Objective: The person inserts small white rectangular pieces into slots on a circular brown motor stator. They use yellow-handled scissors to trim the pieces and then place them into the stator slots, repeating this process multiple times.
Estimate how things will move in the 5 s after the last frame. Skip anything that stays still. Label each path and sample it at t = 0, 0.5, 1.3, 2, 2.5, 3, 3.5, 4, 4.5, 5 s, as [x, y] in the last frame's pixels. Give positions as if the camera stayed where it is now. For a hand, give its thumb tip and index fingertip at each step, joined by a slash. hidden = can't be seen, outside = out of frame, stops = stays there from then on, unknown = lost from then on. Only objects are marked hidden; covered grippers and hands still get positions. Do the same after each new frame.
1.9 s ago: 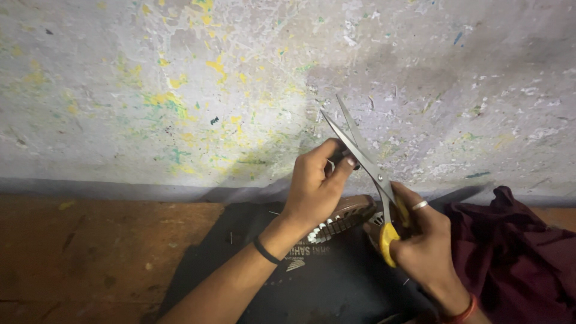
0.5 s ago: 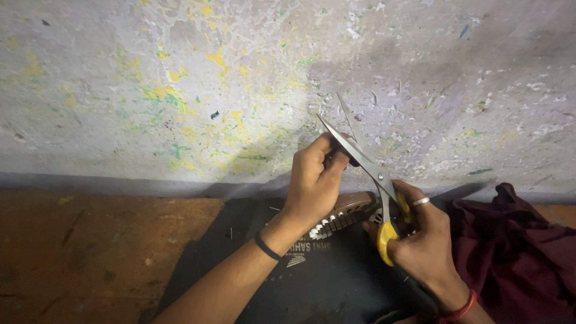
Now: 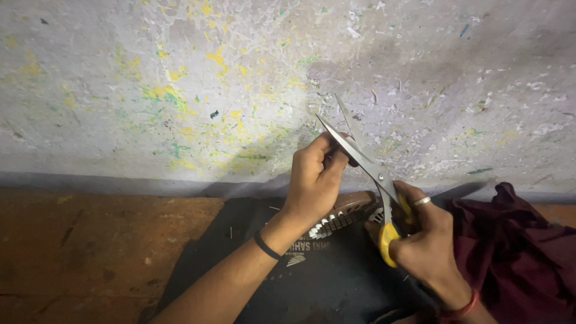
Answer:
yellow-handled scissors: [381, 178] [382, 177] [383, 176] [384, 175] [384, 176] [384, 176] [386, 176] [377, 254] [346, 311] [321, 297]
small white rectangular piece: [345, 136] hidden hidden hidden hidden hidden hidden [349, 145] [350, 149] [364, 158]
left hand: [349, 147]/[357, 146] [346, 150]/[353, 152] [348, 147]/[355, 150] [346, 147]/[351, 156] [349, 152]/[353, 158] [349, 154]/[354, 160] [350, 153]/[354, 160] [349, 147]/[352, 131] [351, 146]/[353, 142] [362, 152]/[359, 148]
right hand: [370, 227]/[392, 186] [395, 229]/[398, 185] [396, 229]/[400, 182] [399, 228]/[402, 180] [395, 230]/[400, 181] [394, 227]/[404, 181] [399, 228]/[405, 181] [394, 295]/[385, 233] outside/[365, 307] [388, 202]/[407, 178]

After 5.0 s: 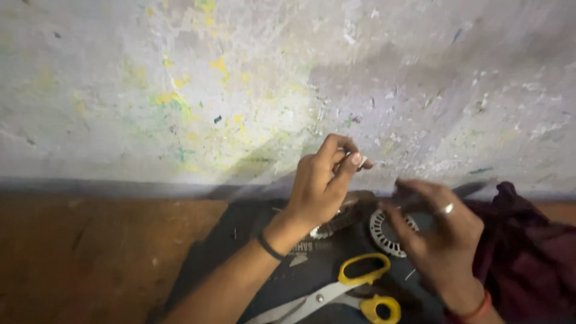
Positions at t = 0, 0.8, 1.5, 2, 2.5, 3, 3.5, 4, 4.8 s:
small white rectangular piece: [361, 160] [376, 180] [380, 177] [379, 178] [382, 178] [384, 179] [384, 182] [391, 176] hidden
brown circular motor stator: [345, 214] [345, 214] [345, 214] [345, 214] [345, 214] [345, 214] [345, 214] [345, 214] [327, 209]
left hand: [358, 154]/[356, 150] [377, 175]/[374, 168] [377, 188]/[382, 170] [381, 186]/[386, 173] [377, 184]/[383, 171] [377, 178]/[378, 169] [379, 180]/[379, 174] [386, 193]/[381, 168] [347, 174]/[348, 167]
right hand: [385, 203]/[403, 179] [373, 185]/[382, 170] [384, 185]/[390, 174] [384, 185]/[391, 178] [386, 186]/[393, 177] [386, 191]/[395, 176] [386, 186]/[389, 184] [397, 184]/[401, 179] [350, 246]/[357, 239]

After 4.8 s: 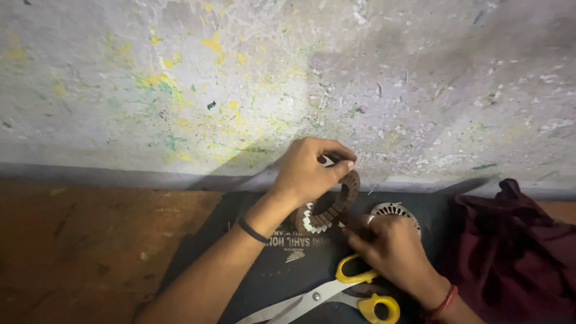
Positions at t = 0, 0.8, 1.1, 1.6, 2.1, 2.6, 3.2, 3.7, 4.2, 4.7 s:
left hand: [350, 165]/[351, 157] [352, 168]/[354, 160] [352, 167]/[354, 160] [352, 166]/[354, 159] [353, 167]/[354, 160] [354, 169]/[356, 162] [357, 171]/[359, 163] [358, 173]/[361, 166] stops
right hand: [350, 238]/[357, 232] [339, 229]/[345, 222] [336, 236]/[345, 220] [340, 231]/[344, 225] [342, 233]/[343, 225] [343, 230]/[347, 221] [343, 230]/[342, 224] [341, 227]/[346, 226] stops

